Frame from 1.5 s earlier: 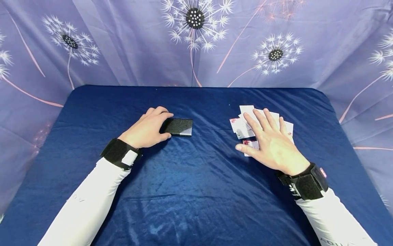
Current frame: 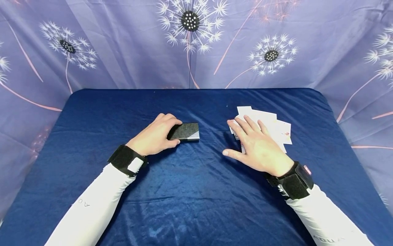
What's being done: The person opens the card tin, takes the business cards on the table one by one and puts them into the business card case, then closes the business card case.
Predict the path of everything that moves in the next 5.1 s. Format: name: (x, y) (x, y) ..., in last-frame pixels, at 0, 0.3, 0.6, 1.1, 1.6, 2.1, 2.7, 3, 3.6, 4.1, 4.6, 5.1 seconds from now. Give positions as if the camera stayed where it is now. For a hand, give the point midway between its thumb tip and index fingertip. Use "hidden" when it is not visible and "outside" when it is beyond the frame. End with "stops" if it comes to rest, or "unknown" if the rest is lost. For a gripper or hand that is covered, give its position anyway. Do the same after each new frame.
black and silver business card case: (185, 132) (192, 139) (198, 144) (199, 150) (200, 150) (200, 149) (199, 149) (198, 146) stops
left hand: (183, 134) (190, 141) (196, 146) (198, 152) (197, 153) (197, 153) (194, 140) (188, 131) (186, 128) (189, 132) (191, 141) (190, 145)
right hand: (228, 136) (221, 140) (216, 143) (212, 150) (211, 150) (211, 150) (212, 146) (214, 148) (213, 156) stops

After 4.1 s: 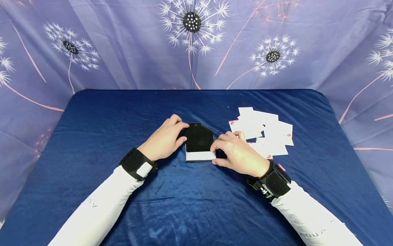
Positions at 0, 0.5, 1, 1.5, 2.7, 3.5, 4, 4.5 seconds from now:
left hand: (190, 132) (193, 142) (191, 146) unknown
right hand: (215, 158) (215, 158) (215, 158) (215, 158) (258, 128) (259, 131) (265, 123) (264, 118)

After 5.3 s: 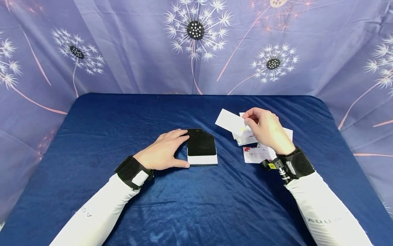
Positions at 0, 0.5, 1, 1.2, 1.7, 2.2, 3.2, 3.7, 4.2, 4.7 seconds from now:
white business card with yellow mark: (230, 122) (216, 128) (204, 135) (202, 137) (202, 142) (202, 148) (201, 156) stops
right hand: (247, 119) (230, 122) (215, 128) (213, 129) (212, 133) (212, 139) (213, 149) (214, 146) (227, 135) (248, 125)

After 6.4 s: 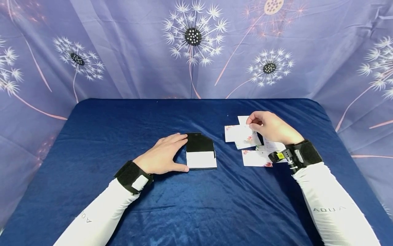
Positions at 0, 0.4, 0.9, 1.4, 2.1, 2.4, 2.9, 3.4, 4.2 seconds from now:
business card with red floral corners: (238, 133) (231, 132) (218, 135) (207, 137) (200, 142) (200, 145) (201, 151) (201, 157) (201, 159)
right hand: (251, 125) (244, 124) (232, 126) (220, 129) (213, 134) (213, 137) (212, 142) (213, 150) (213, 150)

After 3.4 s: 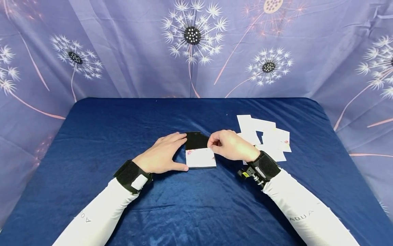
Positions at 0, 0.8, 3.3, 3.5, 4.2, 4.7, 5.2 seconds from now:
white business card with yellow mark: (263, 126) (263, 126) (264, 125) (265, 125) (264, 121) (251, 121) (234, 125)
right hand: (212, 149) (213, 150) (272, 126) (273, 124) (277, 116) (265, 115) (248, 117)

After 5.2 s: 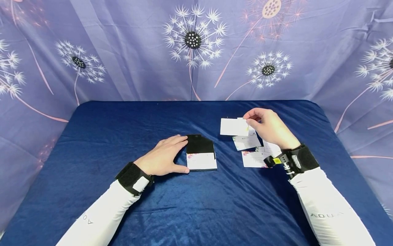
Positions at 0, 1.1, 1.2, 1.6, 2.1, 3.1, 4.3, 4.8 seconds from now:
white business card with yellow mark: (235, 127) (205, 142) (204, 142) (201, 144) (200, 146) (201, 159) stops
right hand: (248, 119) (217, 134) (216, 134) (213, 137) (211, 139) (212, 152) (223, 145) (244, 142)

